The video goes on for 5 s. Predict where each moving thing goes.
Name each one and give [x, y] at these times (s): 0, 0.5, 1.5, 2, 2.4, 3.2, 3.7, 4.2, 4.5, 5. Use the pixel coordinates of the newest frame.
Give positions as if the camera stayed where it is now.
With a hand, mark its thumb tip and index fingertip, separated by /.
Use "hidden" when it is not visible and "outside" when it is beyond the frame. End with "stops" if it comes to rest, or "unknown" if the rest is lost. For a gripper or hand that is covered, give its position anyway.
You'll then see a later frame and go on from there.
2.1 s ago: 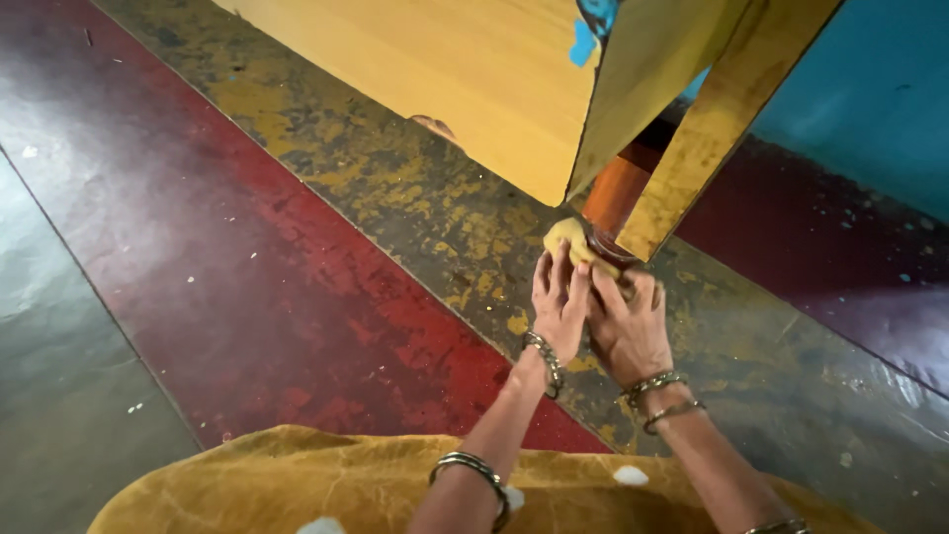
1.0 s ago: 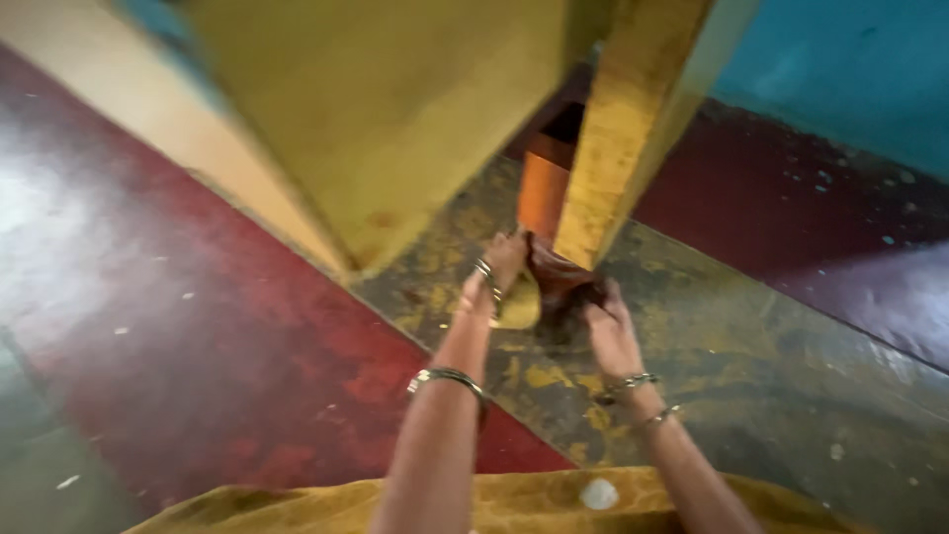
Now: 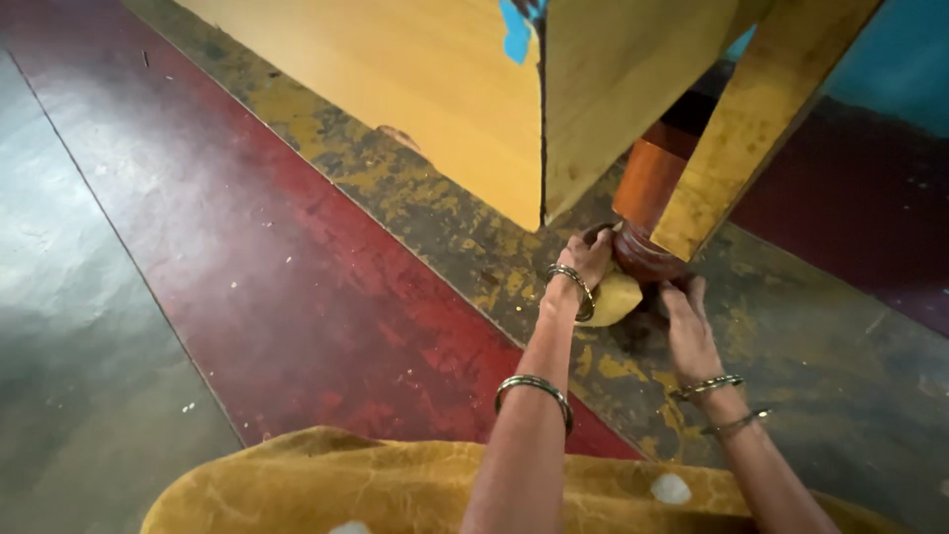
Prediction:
yellow cleaning sponge cloth: [614, 297] [627, 355] [804, 249] [764, 167] outside outside outside outside outside outside
left hand: [607, 229]/[599, 242] [616, 293]/[607, 291] [741, 196]/[617, 132] [823, 110]/[736, 68] outside/[850, 9] outside outside outside outside outside
right hand: [672, 289]/[667, 279] [635, 319]/[645, 276] [828, 249]/[822, 219] [764, 165]/[812, 105] outside outside outside outside outside outside

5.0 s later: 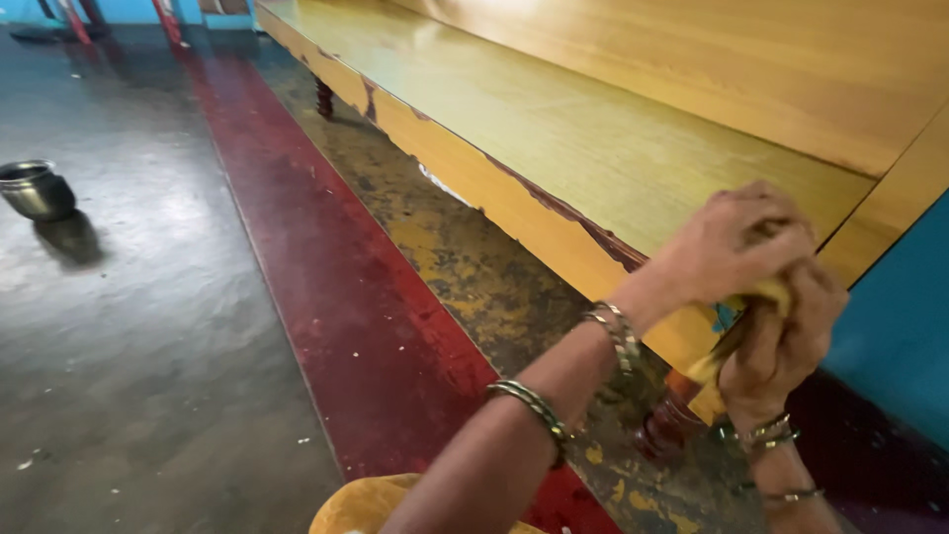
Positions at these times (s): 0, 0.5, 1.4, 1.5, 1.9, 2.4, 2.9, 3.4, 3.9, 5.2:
yellow cleaning sponge cloth: [756, 304] [733, 346] [867, 256] [929, 194] [932, 116] [861, 206] [852, 247] [917, 153] [813, 312] [688, 246]
left hand: [817, 245]/[800, 233] [819, 287]/[816, 267] [900, 272]/[918, 169] [948, 220]/[932, 112] outside outside [894, 339]/[906, 299] outside [779, 389]/[816, 356] [837, 296]/[795, 274]
right hand: [763, 293]/[771, 255] [736, 332]/[778, 290] [775, 316]/[796, 278] [823, 273]/[876, 191] [859, 219]/[906, 178] [790, 264]/[817, 228] [724, 316]/[737, 298] [816, 245]/[833, 214] [727, 392]/[738, 367] [677, 284]/[681, 232]

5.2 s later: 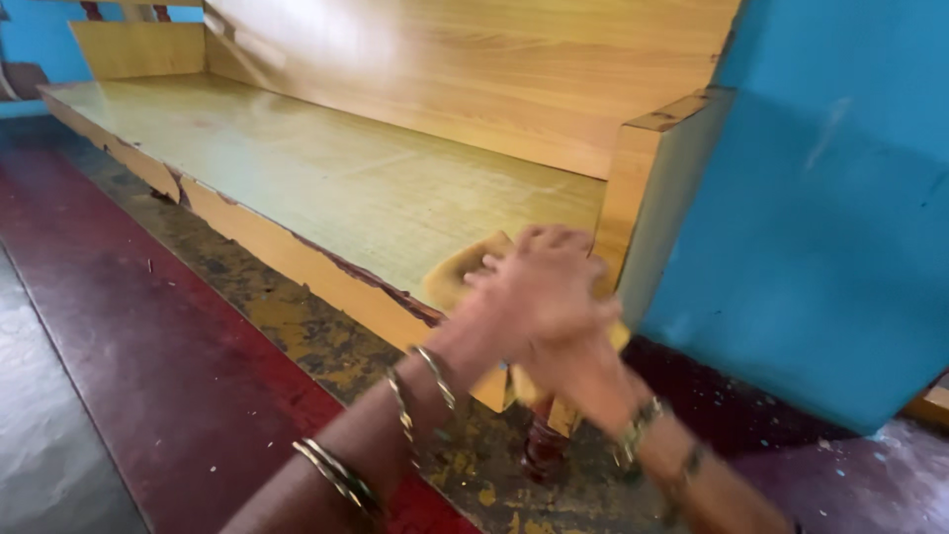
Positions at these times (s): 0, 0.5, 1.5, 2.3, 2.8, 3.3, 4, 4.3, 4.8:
yellow cleaning sponge cloth: [497, 282] [526, 238] [483, 223] [472, 219] [507, 272] [553, 268] [535, 197] [529, 204] [543, 229]
left hand: [613, 302]/[589, 287] [543, 198]/[543, 189] [503, 179]/[500, 174] [518, 217]/[505, 206] [493, 251]/[496, 262] [523, 266]/[547, 236] [526, 212]/[535, 189] [512, 228]/[520, 195] [508, 243]/[520, 211]
right hand: [495, 318]/[486, 271] [506, 244]/[503, 220] [493, 231]/[481, 224] [490, 251]/[498, 221] [502, 291]/[456, 262] [548, 283]/[535, 272] [546, 213]/[531, 205] [535, 230]/[529, 224] [533, 253]/[519, 228]

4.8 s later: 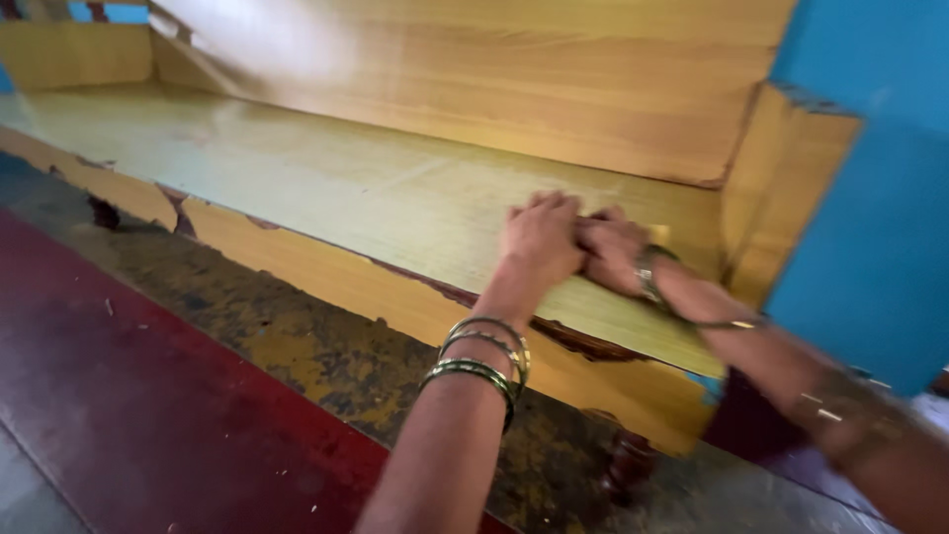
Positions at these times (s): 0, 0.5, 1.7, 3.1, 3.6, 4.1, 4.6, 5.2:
yellow cleaning sponge cloth: [601, 234] [645, 284] [597, 211] [607, 243] [672, 225] [653, 218] [890, 240] [879, 141]
left hand: [570, 252]/[577, 218] [573, 281]/[579, 272] [590, 233]/[589, 198] [625, 219]/[598, 229] [652, 201]/[651, 192] [639, 224]/[641, 205] [779, 255]/[800, 252] [846, 132]/[855, 133]
right hand: [587, 260]/[567, 235] [586, 302]/[564, 268] [612, 226]/[598, 211] [615, 258]/[597, 232] [657, 212]/[649, 197] [638, 234]/[642, 210] [793, 273]/[783, 255] [822, 217]/[815, 181]

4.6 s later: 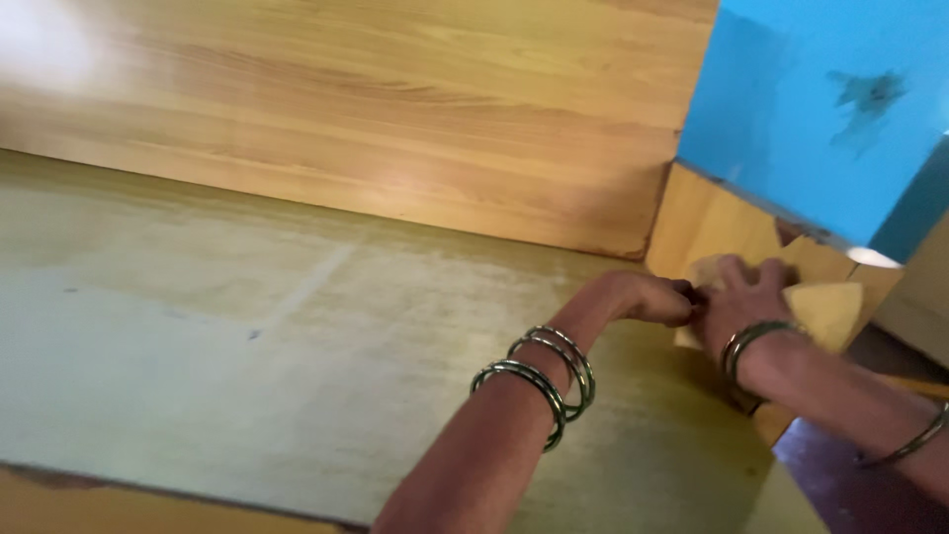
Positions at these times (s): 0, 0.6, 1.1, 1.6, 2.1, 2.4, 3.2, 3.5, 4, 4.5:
yellow cleaning sponge cloth: [786, 309] [757, 219] [770, 257] [738, 193] [709, 203] [702, 252] [726, 376] [669, 391] [614, 307] [560, 267]
left hand: [691, 318]/[697, 308] [738, 213]/[729, 207] [759, 228]/[744, 225] [688, 194]/[686, 193] [676, 209]/[664, 218] [672, 261]/[649, 268] [758, 295]/[687, 258] [721, 347]/[675, 339] [665, 291]/[652, 275] [642, 295]/[618, 253]
right hand: [732, 351]/[711, 328] [725, 285]/[707, 249] [733, 301]/[718, 267] [698, 215]/[696, 182] [672, 235]/[672, 209] [658, 284]/[659, 263] [662, 342]/[666, 334] [623, 364]/[628, 353] [604, 289]/[607, 276] [559, 281]/[555, 262]

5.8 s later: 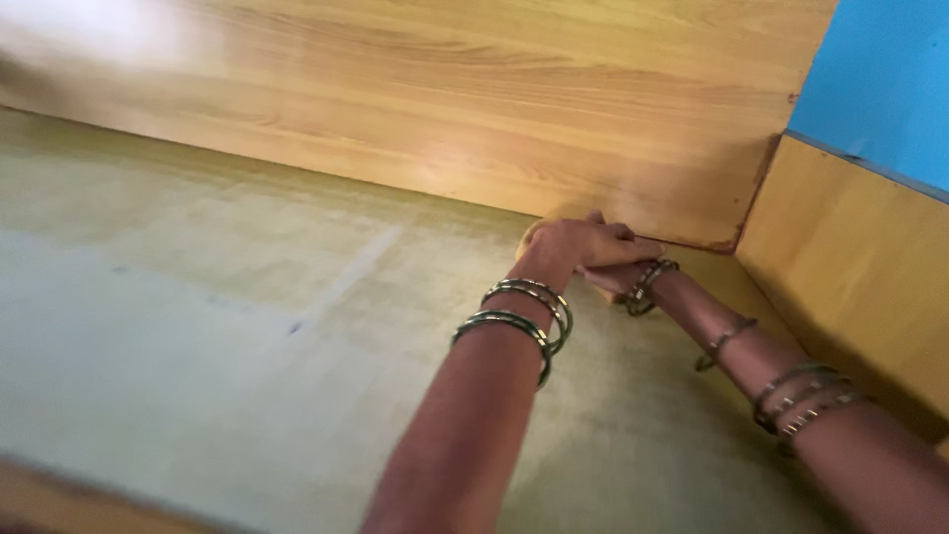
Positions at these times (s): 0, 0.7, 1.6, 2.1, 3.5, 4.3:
yellow cleaning sponge cloth: [578, 264] [511, 314] [504, 229] [441, 294] [424, 451] [739, 471]
left hand: [661, 253]/[628, 239] [605, 279]/[591, 262] [552, 221]/[543, 206] [514, 276]/[495, 256] [530, 496]/[509, 373] outside/[717, 403]
right hand: [572, 262]/[564, 246] [541, 316]/[514, 303] [516, 233]/[505, 222] [464, 297]/[458, 289] [470, 481]/[430, 442] [729, 510]/[660, 446]

